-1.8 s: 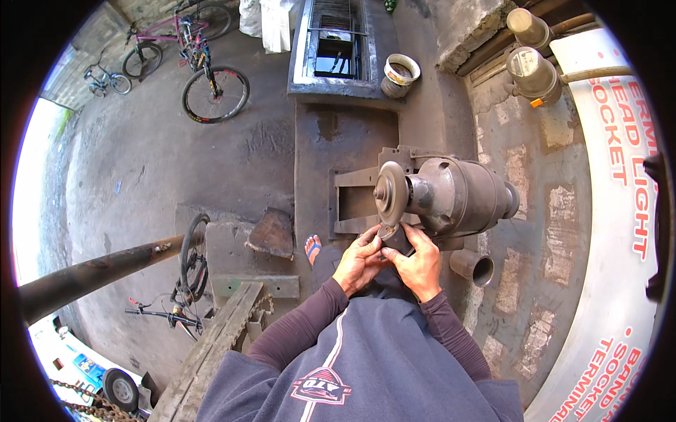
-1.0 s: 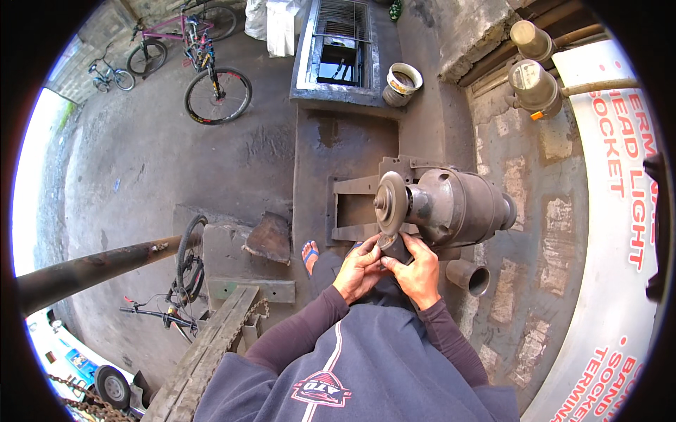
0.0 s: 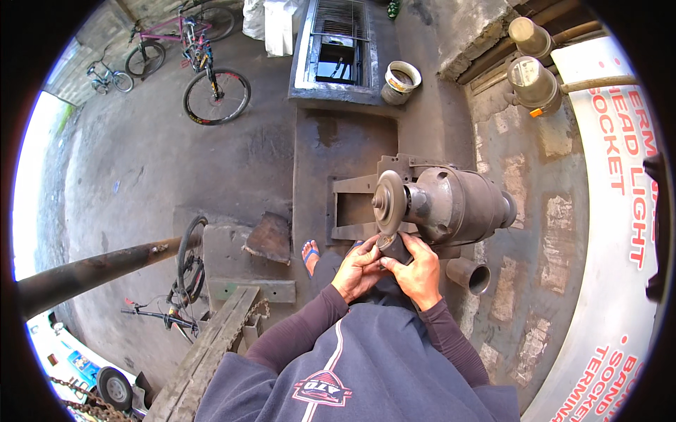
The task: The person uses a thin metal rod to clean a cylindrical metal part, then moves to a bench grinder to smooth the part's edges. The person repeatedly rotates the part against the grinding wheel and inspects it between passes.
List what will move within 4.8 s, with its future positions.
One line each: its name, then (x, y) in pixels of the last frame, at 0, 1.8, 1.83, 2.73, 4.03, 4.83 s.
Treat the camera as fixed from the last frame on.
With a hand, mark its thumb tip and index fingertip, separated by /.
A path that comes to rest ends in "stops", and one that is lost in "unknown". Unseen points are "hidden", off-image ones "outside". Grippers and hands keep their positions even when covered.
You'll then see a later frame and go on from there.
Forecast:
cylindrical metal part: (394, 248) (388, 255) (387, 255) (385, 247) (385, 249) (378, 269)
left hand: (373, 244)/(384, 232) (369, 256)/(376, 242) (371, 257)/(378, 243) (381, 238)/(378, 226) (379, 232)/(377, 225) (376, 265)/(372, 249)
right hand: (385, 258)/(400, 232) (379, 267)/(392, 239) (380, 269)/(393, 241) (386, 249)/(384, 234) (387, 245)/(383, 233) (382, 273)/(378, 254)

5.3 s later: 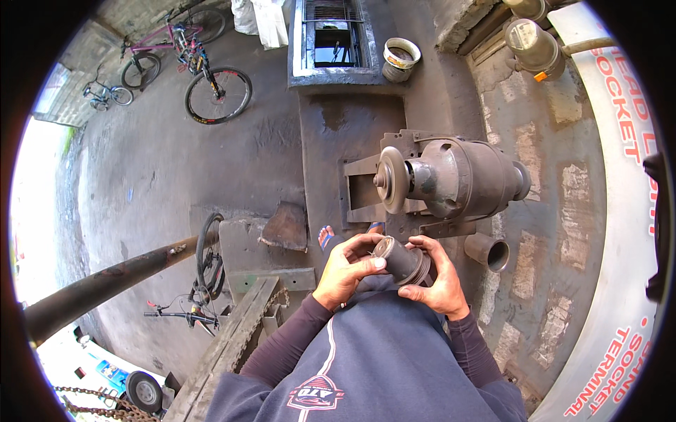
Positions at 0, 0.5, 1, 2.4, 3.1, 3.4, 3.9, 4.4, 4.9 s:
cylindrical metal part: (401, 260) (416, 273) (421, 278) (426, 281) (432, 281) (430, 282) (432, 283) (428, 287) (420, 287)
left hand: (383, 264)/(385, 240) (396, 286)/(397, 245) (396, 297)/(401, 250) (402, 298)/(405, 253) (423, 305)/(418, 256) (423, 307)/(414, 258) (427, 311)/(418, 258) (422, 316)/(413, 260) (415, 314)/(400, 258)
right hand: (398, 293)/(410, 242) (409, 306)/(422, 257) (419, 316)/(428, 260) (434, 318)/(433, 257) (447, 312)/(441, 256) (448, 310)/(438, 256) (452, 308)/(438, 256) (453, 309)/(432, 259) (450, 307)/(424, 259)

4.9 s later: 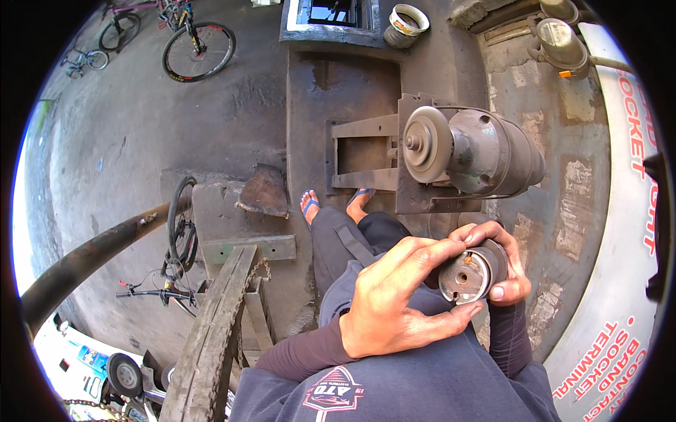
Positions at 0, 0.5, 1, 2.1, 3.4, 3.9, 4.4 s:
cylindrical metal part: (472, 273) (473, 276) (447, 252) (499, 249) (506, 244) stops
left hand: (468, 304)/(464, 240) (472, 307)/(468, 243) (409, 262)/(422, 212) (483, 269)/(478, 214) (510, 276)/(511, 217) (515, 276)/(513, 215) (512, 285)/(510, 215)
right hand: (499, 295)/(467, 239) (501, 295)/(467, 244) (436, 302)/(491, 230) (483, 279)/(487, 248) (513, 269)/(507, 223) (518, 265)/(500, 228) (525, 272)/(497, 230)

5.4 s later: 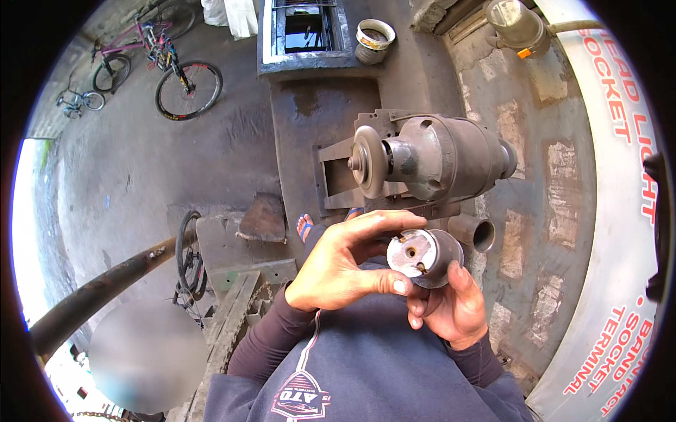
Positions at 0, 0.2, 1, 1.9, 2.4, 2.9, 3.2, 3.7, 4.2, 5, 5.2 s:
cylindrical metal part: (424, 256) (425, 251) (431, 268) (435, 272) (433, 272) (432, 275) (441, 266) (402, 240) (379, 257) (401, 276) (452, 283)
left hand: (412, 298)/(415, 217) (409, 294)/(404, 214) (420, 315)/(416, 231) (410, 308)/(413, 237) (407, 308)/(410, 239) (410, 314)/(417, 244) (441, 314)/(438, 237) (411, 264)/(398, 219) (401, 286)/(361, 227) (391, 295)/(383, 232) (448, 311)/(441, 240)
right hand: (461, 263)/(419, 255) (452, 271)/(426, 249) (450, 299)/(439, 229) (446, 316)/(441, 234) (439, 321)/(443, 232) (444, 322)/(440, 232) (459, 305)/(434, 225) (410, 278)/(408, 216) (380, 291)/(385, 234) (398, 302)/(428, 248) (432, 309)/(485, 267)

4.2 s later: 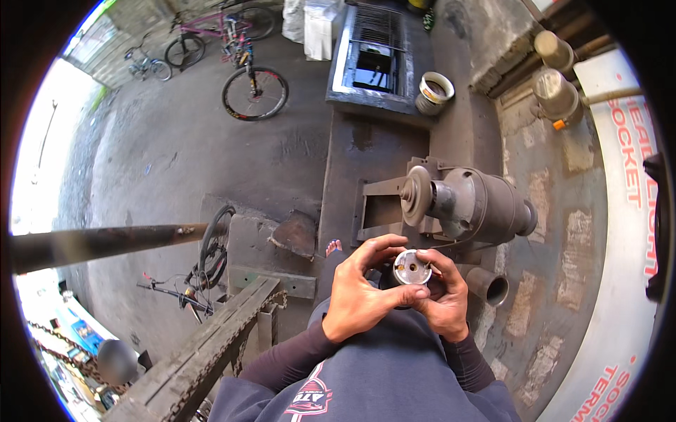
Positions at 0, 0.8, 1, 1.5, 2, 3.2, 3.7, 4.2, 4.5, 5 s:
cylindrical metal part: (412, 270) (426, 287) (465, 301) (517, 367) (526, 362) (500, 321) (493, 307) (485, 306) (478, 310) (479, 312)
left hand: (424, 295)/(403, 244) (416, 299)/(420, 250) (459, 320)/(463, 266) (494, 385)/(520, 347) (504, 383)/(530, 346) (486, 346)/(501, 297) (477, 330)/(489, 278) (473, 331)/(484, 276) (460, 337)/(485, 281) (457, 333)/(489, 285)
right hand: (405, 300)/(420, 254) (418, 309)/(453, 269) (445, 321)/(493, 292) (487, 372)/(531, 368) (493, 383)/(542, 359) (467, 355)/(513, 304) (477, 331)/(509, 285) (453, 327)/(499, 285) (455, 327)/(494, 289) (456, 329)/(495, 290)

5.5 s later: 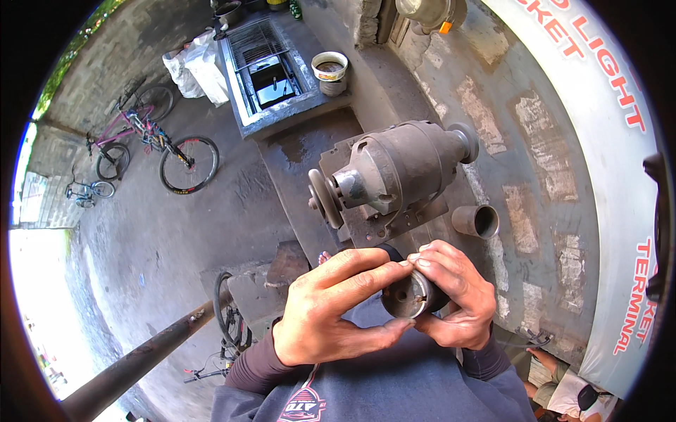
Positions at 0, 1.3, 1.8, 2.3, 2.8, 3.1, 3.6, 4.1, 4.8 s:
cylindrical metal part: (414, 291) (424, 297) (421, 290) (410, 268) (418, 263) (362, 267) (349, 261) (351, 248) (353, 247)
left hand: (400, 316)/(406, 265) (418, 325)/(423, 269) (414, 321)/(393, 252) (316, 350)/(318, 328) (361, 300)/(350, 280) (341, 292)/(334, 243) (340, 263)/(336, 241) (340, 242)/(339, 234) (338, 238)/(335, 228)
right hand: (411, 310)/(418, 264) (426, 308)/(429, 267) (415, 331)/(425, 257) (421, 320)/(408, 234) (405, 301)/(402, 230) (365, 300)/(361, 237) (366, 247)/(352, 239) (360, 230)/(353, 228) (360, 224)/(356, 220)

